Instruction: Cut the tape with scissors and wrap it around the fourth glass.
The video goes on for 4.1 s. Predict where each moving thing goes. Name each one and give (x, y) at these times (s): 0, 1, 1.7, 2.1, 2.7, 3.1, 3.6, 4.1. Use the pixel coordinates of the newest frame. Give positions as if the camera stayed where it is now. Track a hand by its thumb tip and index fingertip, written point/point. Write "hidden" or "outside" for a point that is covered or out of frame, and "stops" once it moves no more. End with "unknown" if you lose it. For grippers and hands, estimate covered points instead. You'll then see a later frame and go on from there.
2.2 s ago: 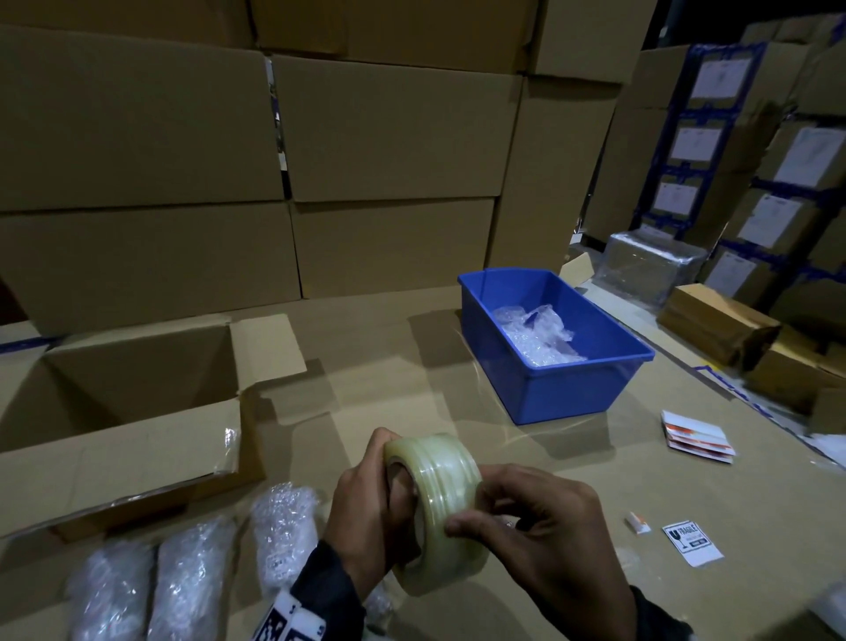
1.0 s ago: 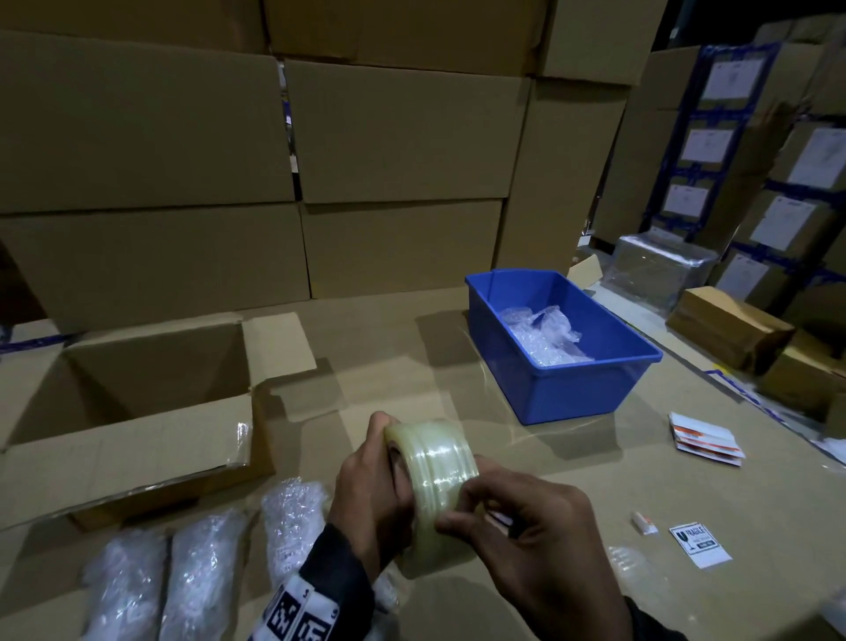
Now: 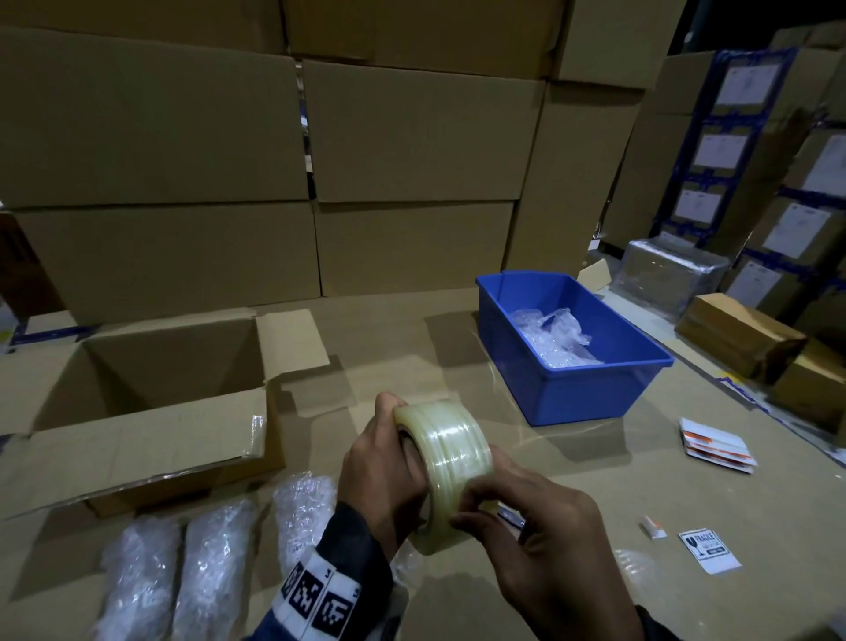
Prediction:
clear packing tape roll: (444, 476) (460, 470) (450, 458) (451, 451) (445, 420) (468, 475) (469, 555) (458, 565)
left hand: (423, 441)/(411, 424) (420, 433)/(418, 434) (410, 421)/(406, 417) (417, 413)/(410, 408) (417, 395)/(428, 440) (475, 480)/(475, 506) (479, 574)/(471, 568) (424, 497)/(397, 464)
right hand: (455, 519)/(468, 511) (500, 466)/(490, 449) (505, 487)/(487, 492) (498, 477)/(503, 472) (487, 541)/(460, 573) (496, 577)/(498, 506) (495, 481)/(505, 436) (491, 498)/(496, 457)

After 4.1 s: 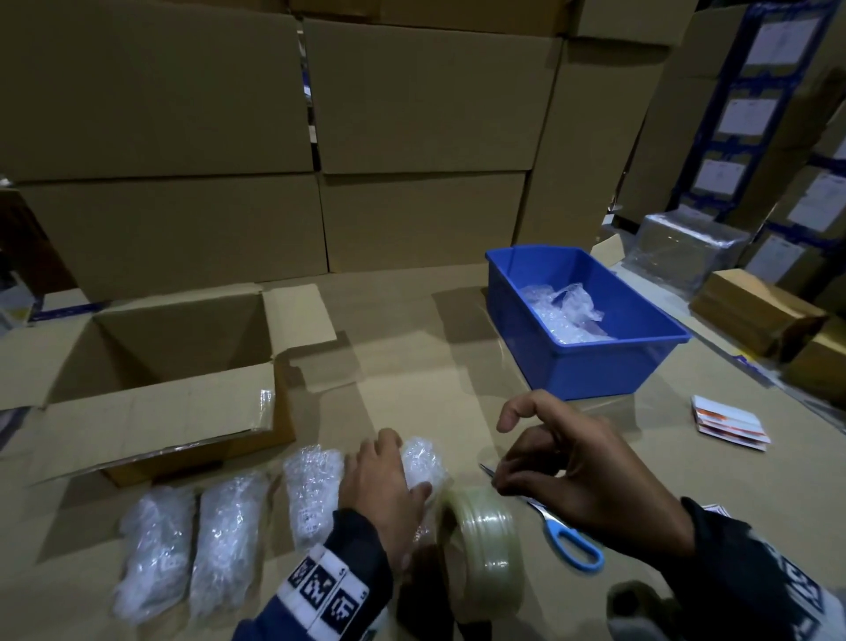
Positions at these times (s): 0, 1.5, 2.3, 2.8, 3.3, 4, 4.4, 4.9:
clear packing tape roll: (480, 552) (480, 552) (480, 552) (480, 552) (480, 552) hidden hidden (463, 461)
bubble-wrapped glass: (415, 484) (423, 432) (440, 438) (461, 435) (461, 441) (507, 473) (518, 507) (515, 539)
left hand: (432, 471)/(405, 439) (464, 422)/(464, 429) (466, 474)/(459, 427) (471, 448)/(465, 442) (456, 430)/(446, 457) (490, 445)/(439, 479) (496, 473)/(468, 492) (499, 482)/(467, 495)
right hand: (499, 473)/(505, 433) (463, 435)/(453, 387) (462, 436)/(454, 389) (466, 436)/(467, 395) (505, 488)/(526, 509) (475, 552)/(466, 529) unknown

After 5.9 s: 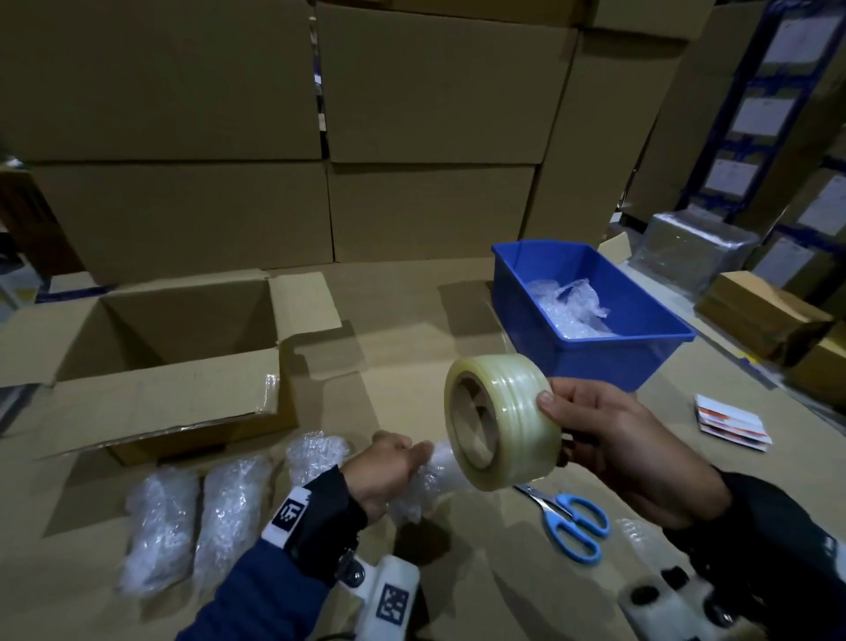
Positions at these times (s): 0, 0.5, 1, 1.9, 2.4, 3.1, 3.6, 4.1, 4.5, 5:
clear packing tape roll: (502, 422) (499, 479) (496, 496) (486, 524) (483, 505) (495, 506) (497, 515) (497, 517) (499, 514) (496, 507)
blue-handled scissors: (555, 511) (555, 511) (555, 511) (555, 511) (555, 511) (555, 511) (563, 453) (565, 430) (559, 371) (527, 358)
bubble-wrapped glass: (426, 480) (434, 451) (429, 457) (419, 460) (420, 458) (410, 461) stops
left hand: (430, 444)/(418, 461) (423, 424)/(433, 445) (456, 413)/(436, 464) (430, 416)/(406, 449) (429, 425)/(402, 437) (463, 448)/(450, 439) (458, 460)/(451, 443) (459, 480)/(460, 458) (469, 481)/(458, 460) (470, 475)/(456, 453)
right hand: (535, 398)/(518, 423) (522, 477)/(499, 475) (504, 475)/(489, 491) (477, 487)/(487, 525) (485, 476)/(479, 488) (498, 480)/(485, 504) (570, 528)/(577, 512) (582, 502)/(587, 493) (579, 459)/(583, 460) (542, 435)/(556, 435)

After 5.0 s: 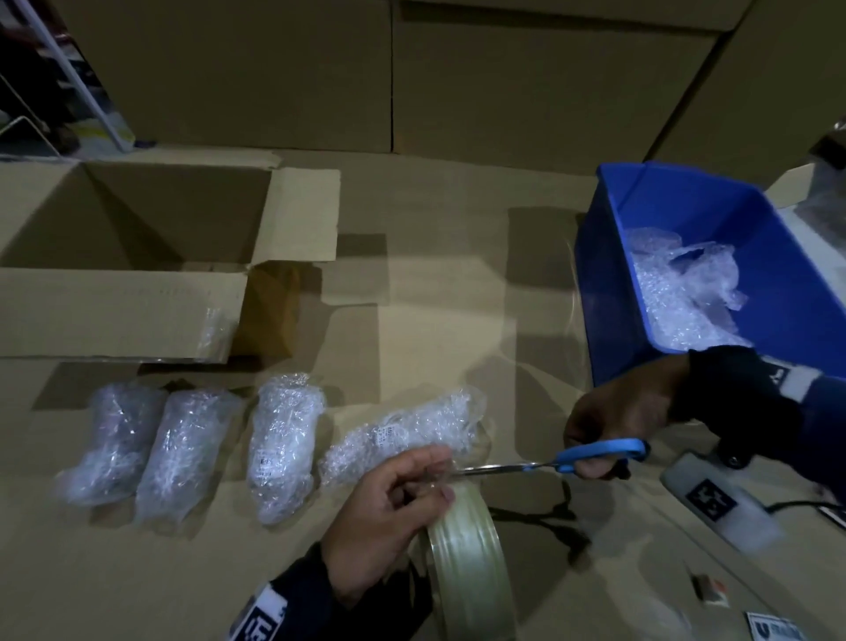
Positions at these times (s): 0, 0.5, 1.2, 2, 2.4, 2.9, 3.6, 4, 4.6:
clear packing tape roll: (469, 564) (467, 565) (467, 564) (470, 566) (469, 571) (476, 607) outside (475, 639) outside
blue-handled scissors: (555, 464) (517, 451) (510, 445) (524, 448) (549, 451) (569, 499) (562, 531) (558, 529) (555, 554)
left hand: (454, 500)/(452, 455) (448, 505)/(444, 450) (450, 503)/(443, 450) (455, 515)/(444, 459) (452, 521)/(444, 455) (453, 535)/(420, 457) (465, 533)/(464, 461) (462, 522)/(451, 462) (472, 583)/(461, 569)
right hand: (569, 490)/(594, 476) (522, 479)/(549, 464) (515, 472)/(540, 452) (536, 477)/(553, 440) (563, 487)/(591, 430) (575, 536)/(612, 490) (569, 569)/(600, 512) (572, 549)/(600, 499) (578, 558)/(581, 522)

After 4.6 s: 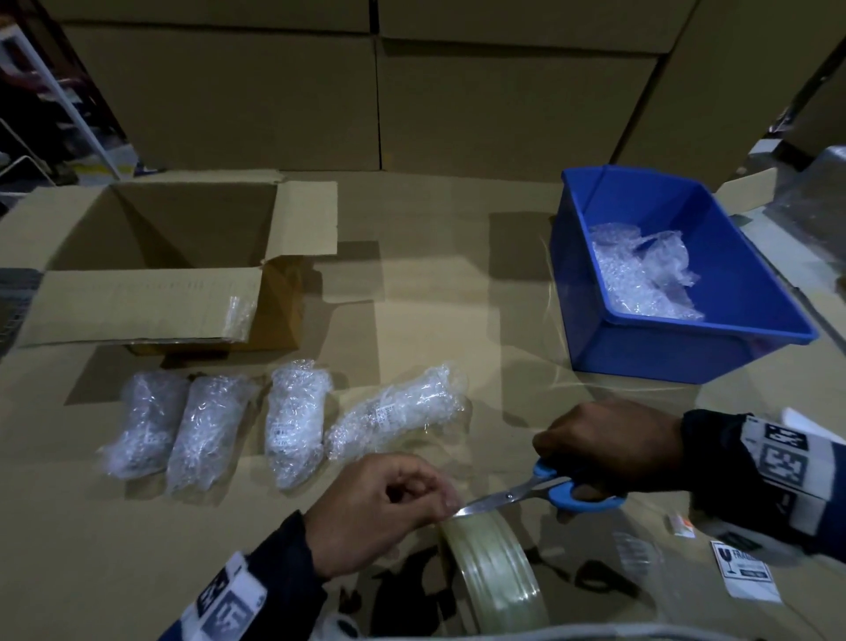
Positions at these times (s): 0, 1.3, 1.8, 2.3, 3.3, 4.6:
clear packing tape roll: (492, 575) (467, 533) (453, 531) (464, 510) (455, 513) (455, 499)
blue-handled scissors: (538, 488) (583, 450) (553, 458) (558, 463) stops
left hand: (466, 504)/(457, 499) (468, 487)/(468, 455) (461, 491)/(464, 486) (458, 539)/(452, 464) (445, 557)/(453, 440) (452, 538)/(446, 413)
right hand: (558, 492)/(559, 462) (601, 466)/(643, 460) (571, 484)/(584, 480) (470, 535)/(459, 456) (464, 538)/(453, 531) (459, 515)/(456, 491)

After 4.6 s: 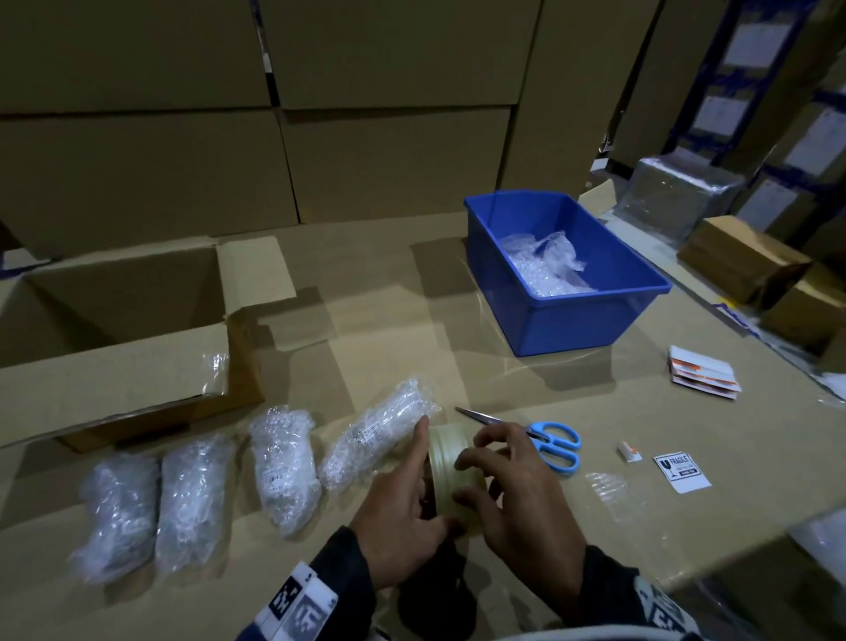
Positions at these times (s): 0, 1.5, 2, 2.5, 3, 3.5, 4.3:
clear packing tape roll: (455, 478) (449, 457) (452, 457) (451, 457) (450, 458) (463, 454) (570, 398)
blue-handled scissors: (527, 437) (527, 437) (525, 435) (520, 431) (522, 434) (521, 402) (626, 375)
left hand: (461, 514)/(428, 409) (449, 462)/(443, 463) (448, 453)/(441, 459) (448, 442)/(436, 450) (448, 432)/(411, 427) (451, 428)/(433, 456) (553, 417)/(538, 429)
right hand: (462, 490)/(455, 469) (520, 412)/(513, 396) (553, 449)/(554, 438) (566, 446)/(543, 427) (566, 430)/(529, 414) (528, 463)/(530, 473) (565, 417)/(579, 422)

